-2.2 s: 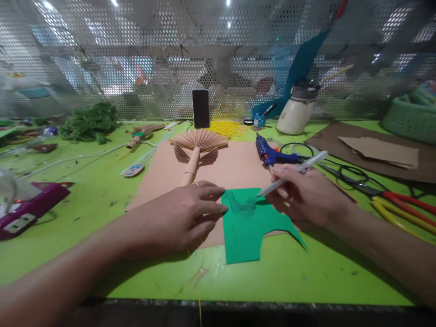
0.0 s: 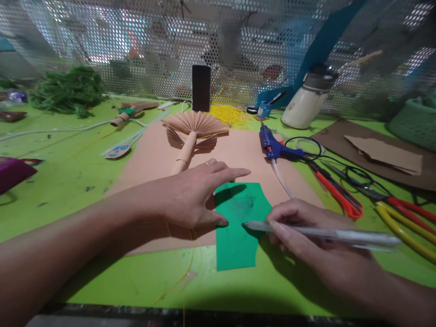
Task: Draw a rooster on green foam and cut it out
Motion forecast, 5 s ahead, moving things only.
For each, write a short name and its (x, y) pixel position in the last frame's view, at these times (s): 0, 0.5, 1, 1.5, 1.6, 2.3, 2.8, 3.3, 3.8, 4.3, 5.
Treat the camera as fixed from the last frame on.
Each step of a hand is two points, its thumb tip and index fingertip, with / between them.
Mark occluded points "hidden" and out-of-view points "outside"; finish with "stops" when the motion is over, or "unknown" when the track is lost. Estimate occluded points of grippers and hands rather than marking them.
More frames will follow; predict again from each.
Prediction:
silver-white pen: (320, 233) (333, 217) (313, 206) (307, 195) (306, 195) (299, 198) (298, 199) (299, 198) (302, 195) (303, 194) (305, 189)
right hand: (266, 224)/(267, 235) (281, 204)/(282, 224) (275, 202)/(278, 218) (278, 191)/(276, 203) (277, 189)/(277, 205) (271, 190)/(268, 205) (271, 193)/(269, 208) (271, 192)/(267, 205) (274, 189)/(271, 203) (274, 186)/(274, 201) (275, 180)/(275, 197)

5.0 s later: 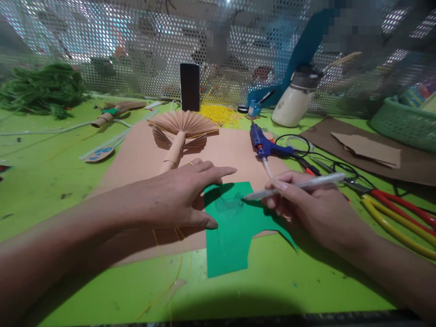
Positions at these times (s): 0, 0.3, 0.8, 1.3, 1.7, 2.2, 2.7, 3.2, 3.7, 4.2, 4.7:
silver-white pen: (294, 187) (296, 184) (293, 195) (294, 189) (296, 196) (298, 198) (295, 201) (292, 199) (283, 201) (281, 200) (285, 202)
right hand: (266, 179)/(266, 196) (270, 179)/(269, 193) (266, 187)/(266, 202) (266, 184)/(268, 199) (273, 193)/(268, 204) (265, 193)/(267, 209) (265, 196)/(268, 214) (265, 194)/(262, 209) (254, 199)/(255, 215) (251, 197)/(251, 209) (257, 200)/(254, 210)

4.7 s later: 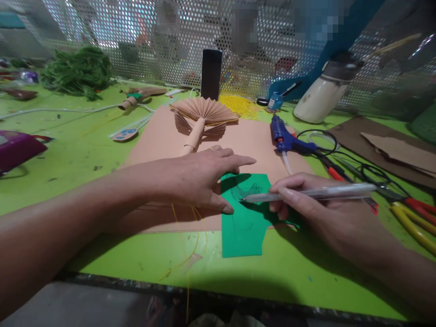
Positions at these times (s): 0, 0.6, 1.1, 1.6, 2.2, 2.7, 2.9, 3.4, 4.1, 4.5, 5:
silver-white pen: (308, 193) (308, 188) (319, 187) (315, 192) (301, 193) (301, 190) (321, 183) (322, 182) (323, 186) (324, 201) (317, 204)
right hand: (277, 189)/(271, 200) (281, 182)/(275, 194) (286, 181)/(282, 194) (280, 187)/(281, 202) (269, 192)/(267, 203) (269, 188)/(265, 197) (285, 176)/(281, 189) (285, 175)/(283, 188) (288, 178)/(282, 190) (281, 194)/(280, 210) (276, 198)/(274, 212)

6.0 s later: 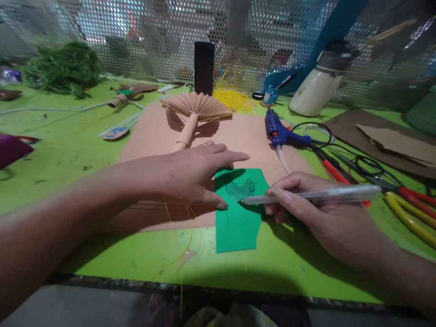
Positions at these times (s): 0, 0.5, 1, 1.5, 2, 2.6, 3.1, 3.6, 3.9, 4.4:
silver-white pen: (309, 195) (310, 196) (311, 199) (310, 198) (310, 197) (310, 198) (313, 200) (321, 189) (320, 185) (316, 197)
left hand: (224, 203)/(247, 158) (223, 203)/(246, 159) (225, 202)/(246, 160) (225, 202)/(246, 160) (224, 204)/(244, 161) (223, 203)/(245, 161) (224, 203)/(244, 161) (224, 202)/(246, 162) (224, 205)/(246, 161) (222, 211)/(236, 153)
right hand: (270, 191)/(268, 207) (272, 191)/(273, 208) (269, 195)/(270, 211) (272, 193)/(270, 206) (271, 193)/(268, 207) (272, 194)/(269, 207) (272, 196)/(271, 213) (279, 181)/(277, 197) (281, 179)/(279, 193) (277, 189)/(278, 212)

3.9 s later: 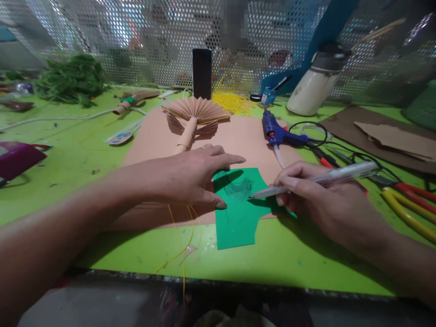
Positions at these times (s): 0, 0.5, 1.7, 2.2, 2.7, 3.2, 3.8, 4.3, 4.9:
silver-white pen: (313, 182) (309, 193) (315, 193) (309, 189) (309, 192) (307, 190) (308, 190) stops
left hand: (223, 203)/(244, 161) (222, 210)/(234, 154) (218, 190)/(236, 147) (220, 189)/(237, 148) stops
right hand: (276, 177)/(275, 190) (272, 186)/(274, 209) (276, 184)/(274, 207) (273, 182)/(274, 200) (272, 188)/(275, 207) (269, 186)/(269, 202) (272, 186)/(273, 202) (274, 187)/(277, 206) (273, 186)/(276, 207)

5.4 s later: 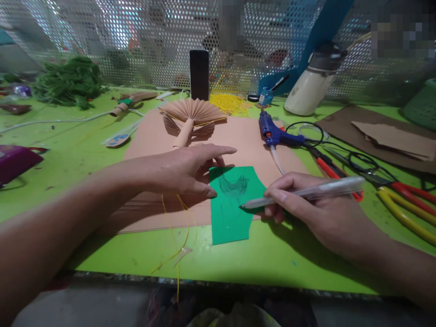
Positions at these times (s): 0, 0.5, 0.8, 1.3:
right hand: (267, 190)/(270, 209) (267, 188)/(270, 210) (269, 183)/(269, 202) (270, 182)/(270, 200)

